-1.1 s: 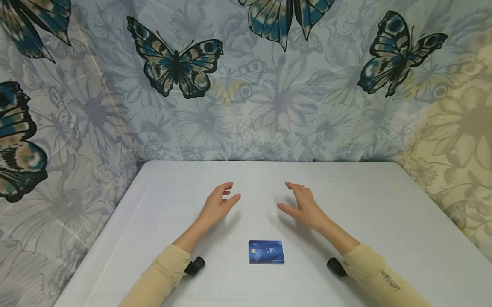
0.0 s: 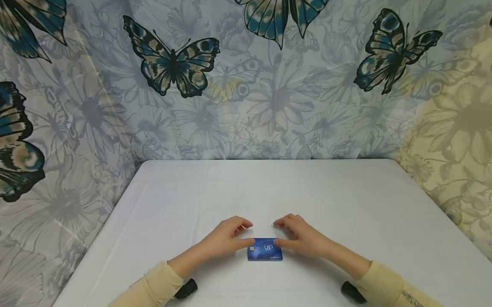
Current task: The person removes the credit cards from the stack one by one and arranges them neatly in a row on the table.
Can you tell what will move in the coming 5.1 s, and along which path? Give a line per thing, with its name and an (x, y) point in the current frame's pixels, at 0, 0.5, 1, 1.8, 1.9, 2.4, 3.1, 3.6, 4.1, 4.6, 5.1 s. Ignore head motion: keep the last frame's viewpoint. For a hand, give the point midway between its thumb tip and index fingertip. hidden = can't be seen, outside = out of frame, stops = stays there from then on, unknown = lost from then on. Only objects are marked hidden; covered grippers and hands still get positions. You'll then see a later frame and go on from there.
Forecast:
blue VIP card: (264, 249) (264, 249) (265, 249) (263, 247) (262, 247) (251, 233) (226, 208) (210, 197) (200, 192) (193, 191) (191, 190)
left hand: (259, 234) (261, 245) (260, 251) (258, 250) (256, 248) (246, 234) (221, 208) (205, 197) (196, 191) (189, 192) (188, 190)
right hand: (281, 235) (279, 247) (280, 251) (278, 249) (277, 248) (266, 234) (241, 210) (224, 198) (213, 192) (207, 192) (205, 191)

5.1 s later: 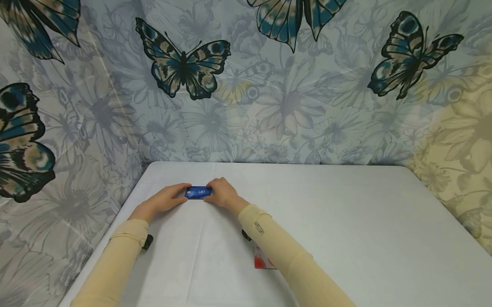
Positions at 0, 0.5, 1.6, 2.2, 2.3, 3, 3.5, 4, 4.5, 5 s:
left hand: (195, 192) (195, 192) (211, 192) (238, 204) (242, 207) (262, 233) (270, 247) (272, 257) (269, 261) (269, 260)
right hand: (212, 194) (212, 194) (230, 196) (258, 209) (262, 213) (283, 236) (290, 249) (292, 258) (291, 261) (291, 262)

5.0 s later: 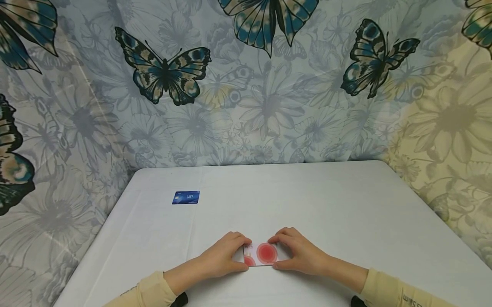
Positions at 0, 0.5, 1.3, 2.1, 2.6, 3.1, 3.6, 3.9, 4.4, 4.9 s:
white card with red circles: (261, 254) (261, 254) (260, 250) (258, 245) (253, 242) (246, 238) (238, 233) (234, 230) (227, 225) (222, 218)
left hand: (257, 256) (256, 256) (256, 252) (252, 247) (249, 244) (241, 241) (234, 235) (229, 232) (223, 227) (218, 220)
right hand: (278, 256) (277, 256) (277, 253) (273, 247) (269, 243) (261, 238) (253, 233) (248, 230) (242, 224) (237, 217)

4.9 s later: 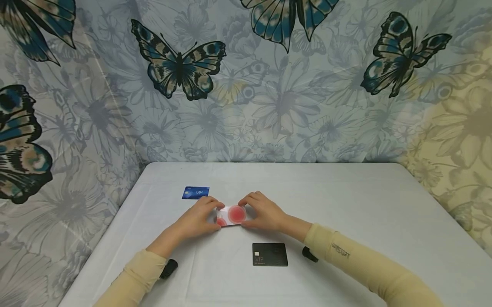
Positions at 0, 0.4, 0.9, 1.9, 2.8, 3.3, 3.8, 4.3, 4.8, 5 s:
white card with red circles: (231, 216) (228, 211) (225, 207) (221, 197) stops
left hand: (228, 218) (225, 213) (222, 209) (218, 198) (218, 193) (218, 193) (218, 193) (218, 192) (226, 195) (229, 197)
right hand: (247, 216) (243, 211) (239, 208) (235, 199) (236, 195) (236, 195) (236, 195) (238, 194) (247, 196) (249, 200)

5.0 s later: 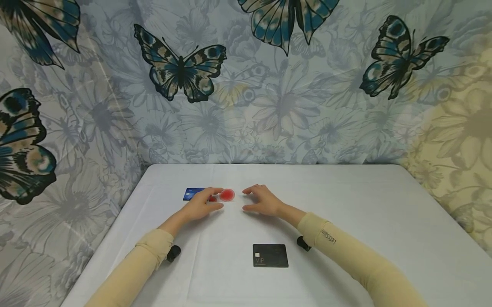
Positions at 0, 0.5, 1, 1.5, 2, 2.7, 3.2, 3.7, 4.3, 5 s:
left hand: (229, 198) (240, 206) (249, 217) (259, 235) (264, 247) (266, 256) (266, 258) (266, 258) (265, 256) (265, 252)
right hand: (250, 201) (258, 212) (270, 223) (279, 236) (284, 247) (288, 256) (288, 258) (288, 258) (287, 257) (287, 254)

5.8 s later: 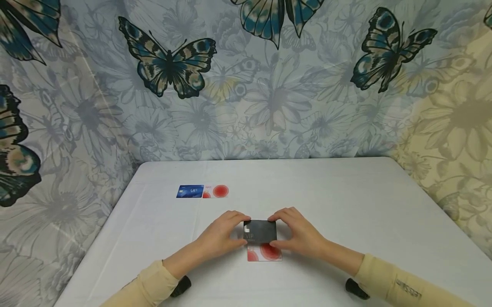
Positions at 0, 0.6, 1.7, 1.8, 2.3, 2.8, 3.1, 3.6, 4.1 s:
black VIP card: (260, 232) (256, 219) (250, 200) (249, 199) (246, 193) (243, 191) stops
left hand: (255, 231) (252, 219) (246, 200) (246, 199) (243, 193) (240, 191) stops
right hand: (276, 234) (272, 222) (265, 202) (264, 201) (261, 195) (258, 192) stops

